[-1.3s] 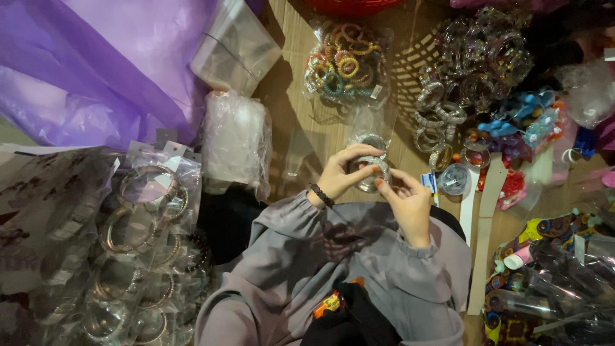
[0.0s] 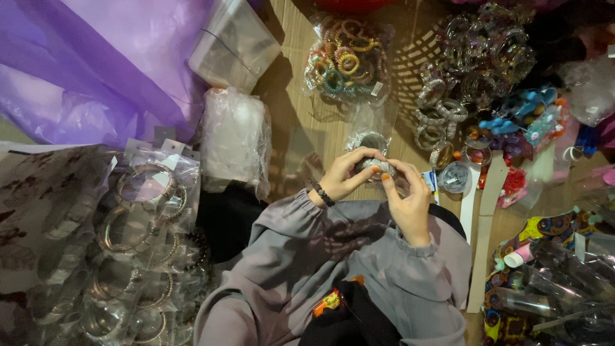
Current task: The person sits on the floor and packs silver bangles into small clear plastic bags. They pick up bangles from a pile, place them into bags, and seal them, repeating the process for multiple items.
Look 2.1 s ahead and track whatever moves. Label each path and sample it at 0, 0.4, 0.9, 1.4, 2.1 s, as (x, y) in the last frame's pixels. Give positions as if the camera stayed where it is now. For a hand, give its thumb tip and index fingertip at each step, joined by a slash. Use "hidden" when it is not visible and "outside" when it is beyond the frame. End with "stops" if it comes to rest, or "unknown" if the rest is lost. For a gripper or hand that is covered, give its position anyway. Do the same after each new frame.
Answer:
left hand: (377, 169)/(383, 157) (368, 156)/(373, 145) (368, 156)/(372, 145) (376, 175)/(378, 160) (376, 178)/(377, 164)
right hand: (382, 174)/(387, 162) (381, 179)/(387, 175) (379, 175)/(384, 160) (377, 179)/(381, 167) (376, 180)/(380, 169)

